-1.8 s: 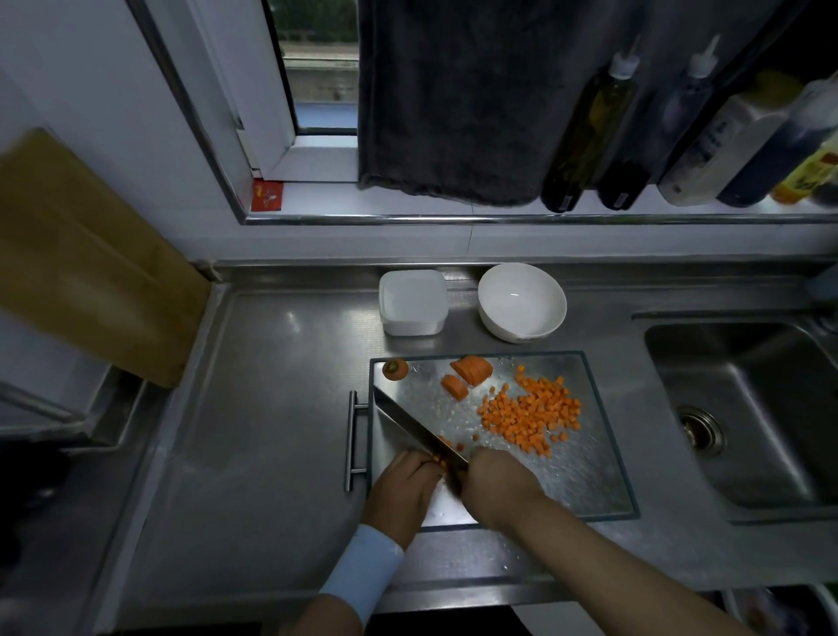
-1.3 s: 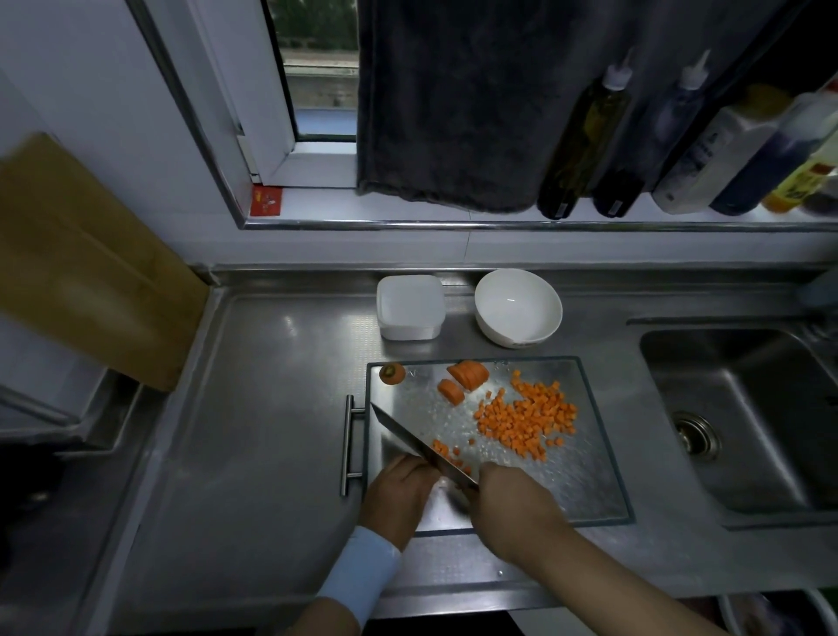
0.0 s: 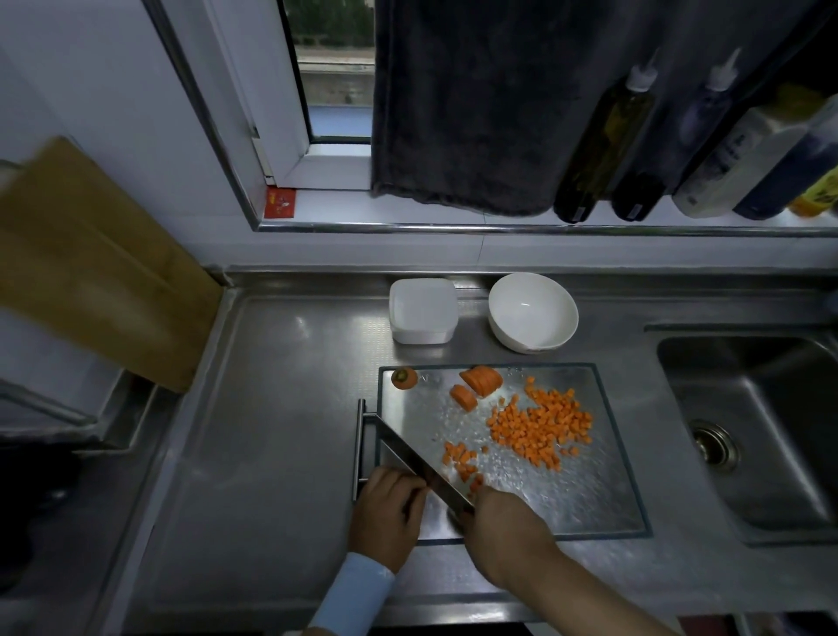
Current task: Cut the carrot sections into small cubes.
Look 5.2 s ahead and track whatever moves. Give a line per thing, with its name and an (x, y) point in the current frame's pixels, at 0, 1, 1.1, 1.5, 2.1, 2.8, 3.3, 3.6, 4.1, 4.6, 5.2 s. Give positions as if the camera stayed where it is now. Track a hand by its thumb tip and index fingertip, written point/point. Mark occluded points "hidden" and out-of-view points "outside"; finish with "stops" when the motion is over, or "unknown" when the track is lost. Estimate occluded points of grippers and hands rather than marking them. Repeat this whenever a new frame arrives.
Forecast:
steel cleaver: (422, 464) (506, 418) (518, 405) (541, 413) (547, 407) (545, 404) (513, 404) (467, 432) (439, 448) (443, 440) (493, 429)
bunch of carrot strips: (426, 488) hidden hidden hidden hidden hidden hidden hidden (428, 463) (434, 457) hidden
left hand: (424, 492)/(426, 491) (452, 454)/(464, 449) (488, 451)/(502, 445) (484, 446)/(490, 425) (518, 450)/(514, 445) (520, 448)/(511, 443) (471, 449)/(476, 448) (437, 461)/(439, 453) (429, 467)/(435, 462) (429, 459)/(436, 451) (489, 448)/(493, 447)
right hand: (467, 508)/(471, 508) (531, 461)/(539, 467) (546, 449)/(551, 454) (575, 444)/(585, 449) (580, 438)/(587, 442) (577, 435)/(585, 448) (548, 439)/(553, 450) (499, 465)/(504, 472) (469, 483)/(481, 486) (475, 474)/(483, 479) (532, 455)/(541, 451)

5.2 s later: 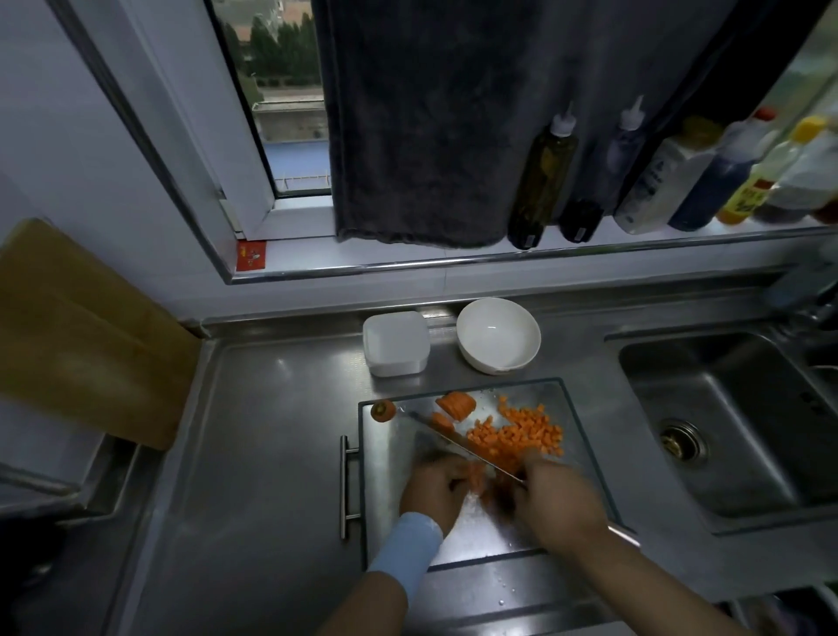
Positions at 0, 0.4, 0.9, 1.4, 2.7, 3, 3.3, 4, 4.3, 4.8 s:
steel cleaver: (469, 452) (509, 460) (524, 479) (504, 489) (454, 440) (433, 446) (436, 458) (415, 468) (415, 460) (403, 450)
left hand: (468, 471)/(473, 470) (452, 423)/(473, 428) (414, 417)/(438, 403) (390, 469)/(410, 455) (427, 484)/(430, 476) (421, 476)/(433, 467) (415, 480)/(421, 473) stops
right hand: (505, 474)/(514, 469) (558, 470)/(549, 440) (550, 485)/(553, 471) (539, 506)/(560, 519) (483, 460)/(491, 468) (462, 465)/(473, 475) (462, 486)/(478, 492) (465, 496)/(459, 492) (466, 491)/(460, 485) (443, 485)/(442, 481)

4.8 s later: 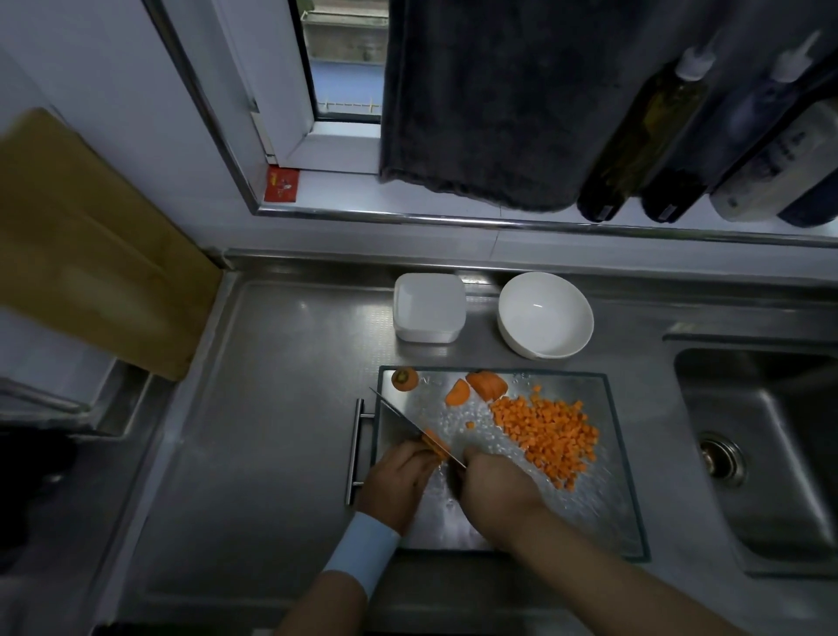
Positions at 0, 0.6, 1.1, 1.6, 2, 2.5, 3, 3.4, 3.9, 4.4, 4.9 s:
steel cleaver: (420, 429) (428, 446) (430, 444) (424, 433) (444, 453) (470, 428) (461, 436) (456, 435) (441, 446) (443, 442) (435, 429)
left hand: (436, 464)/(439, 456) (432, 465)/(437, 456) (432, 466)/(437, 461) (433, 463)/(438, 459) (433, 464)/(435, 460) (429, 460)/(441, 444) (454, 471)/(443, 459) (453, 462)/(452, 462) (440, 469)/(444, 462) stops
right hand: (459, 474)/(458, 469) (483, 494)/(475, 488) (485, 497)/(476, 487) (466, 479)/(462, 479) (478, 499)/(482, 506) (502, 472)/(506, 479) (500, 478)/(503, 485) (495, 477)/(498, 481) (494, 492)/(495, 486) (500, 494)/(496, 484) (471, 476)/(475, 479)

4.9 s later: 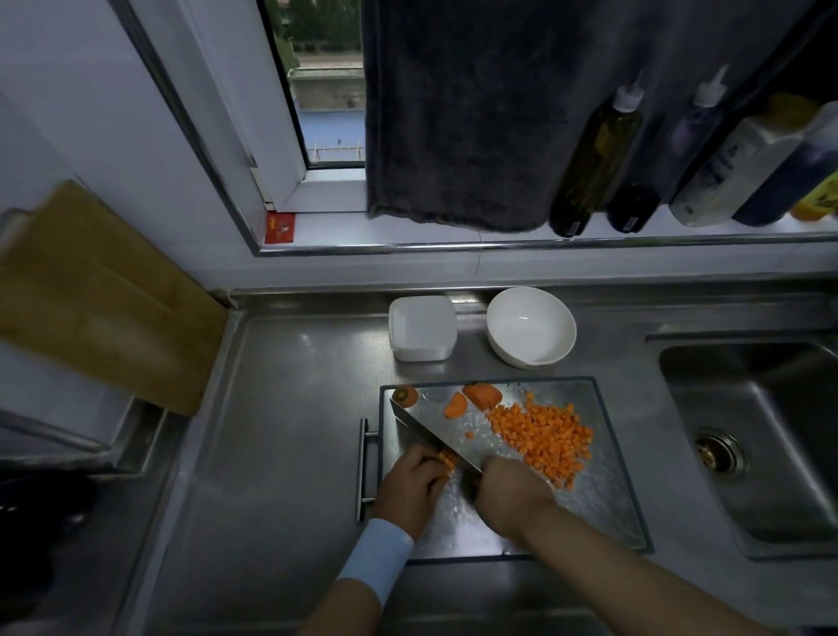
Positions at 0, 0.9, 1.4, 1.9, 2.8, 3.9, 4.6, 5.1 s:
steel cleaver: (436, 439) (441, 457) (430, 443) (431, 442) (436, 458) (433, 457) (433, 452) (425, 443)
left hand: (447, 478)/(450, 473) (442, 480)/(447, 473) (443, 480)/(446, 474) (439, 482)/(439, 471) (435, 479)/(442, 471) (432, 484)/(439, 480) (423, 473)/(429, 477) (431, 482)/(437, 482)
right hand: (473, 481)/(477, 485) (489, 500)/(490, 494) (465, 484)/(470, 483) (466, 482)/(473, 484) (484, 499)/(485, 496) (470, 500)/(478, 504) (470, 502)/(475, 500) (453, 485)/(460, 490)

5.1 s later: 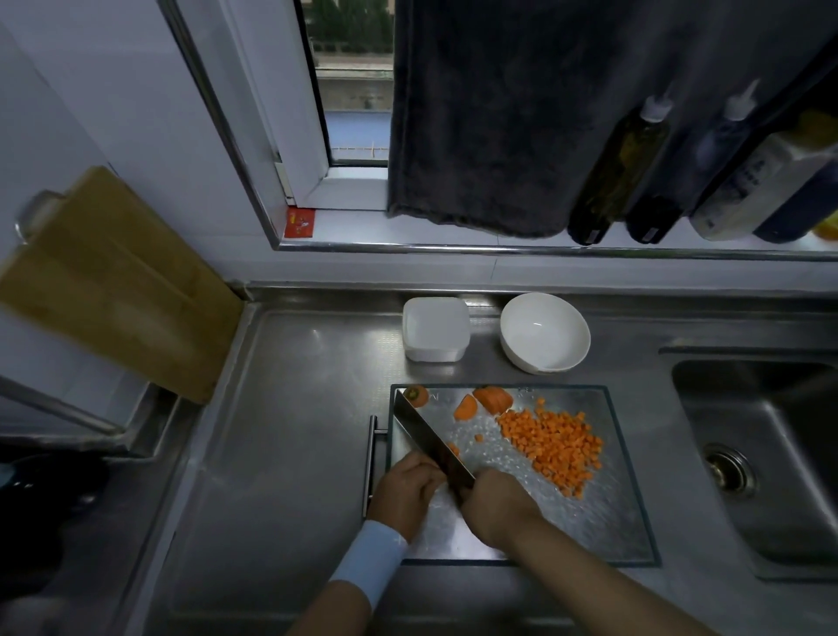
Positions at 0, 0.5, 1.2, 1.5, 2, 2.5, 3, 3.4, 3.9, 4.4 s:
steel cleaver: (435, 443) (506, 431) (545, 477) (566, 489) (532, 448) (543, 408) (552, 435) (503, 493) (571, 444) (551, 401)
pile of diced carrot: (554, 445) (554, 445) (563, 437) (574, 439) (576, 444) (560, 446) (550, 450) (560, 453) (567, 451) (551, 448)
thick carrot slice: (448, 462) (481, 457) hidden hidden hidden hidden hidden hidden hidden hidden
left hand: (439, 482)/(445, 482) (475, 461)/(484, 452) (517, 454)/(537, 457) (555, 481)/(553, 462) (437, 422)/(468, 417) (486, 473)/(495, 470) (485, 452)/(502, 450) (409, 455)/(429, 437) (476, 418)/(487, 407) (478, 414)/(473, 423)
right hand: (462, 486)/(468, 492) (532, 474)/(539, 488) (594, 479)/(578, 449) (598, 480)/(575, 460) (564, 479)/(563, 488) (557, 446)/(552, 462) (572, 479)/(567, 495) (543, 521)/(549, 535) (606, 478)/(604, 489) (577, 431)/(564, 429)

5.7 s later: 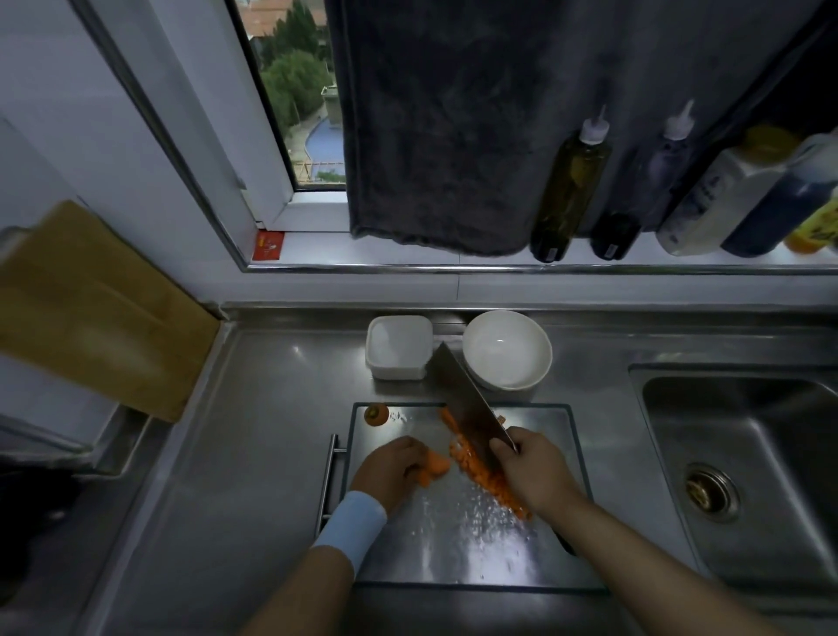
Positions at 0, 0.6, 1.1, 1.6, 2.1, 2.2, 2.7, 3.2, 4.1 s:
steel cleaver: (473, 404) (446, 451) (431, 473) (437, 476) (444, 473) (444, 472) (438, 474) (420, 489) (430, 488)
pile of diced carrot: (492, 476) (507, 460) stops
half-round carrot slice: (433, 466) (422, 485) (421, 483) (421, 491) (428, 498) stops
left hand: (422, 465)/(432, 463) (422, 489)/(432, 473) (407, 502)/(417, 497) (418, 508)/(418, 497) (413, 512)/(422, 507) (421, 522)/(430, 513) (432, 519)/(437, 509) (430, 514)/(436, 505) (432, 510)/(435, 502)
right hand: (495, 438)/(489, 452) (471, 485)/(466, 494) (455, 511)/(453, 509) (461, 515)/(460, 519) (472, 507)/(472, 520) (471, 506)/(471, 517) (469, 504)/(467, 514) (478, 527)/(472, 523) (486, 534)/(473, 524)

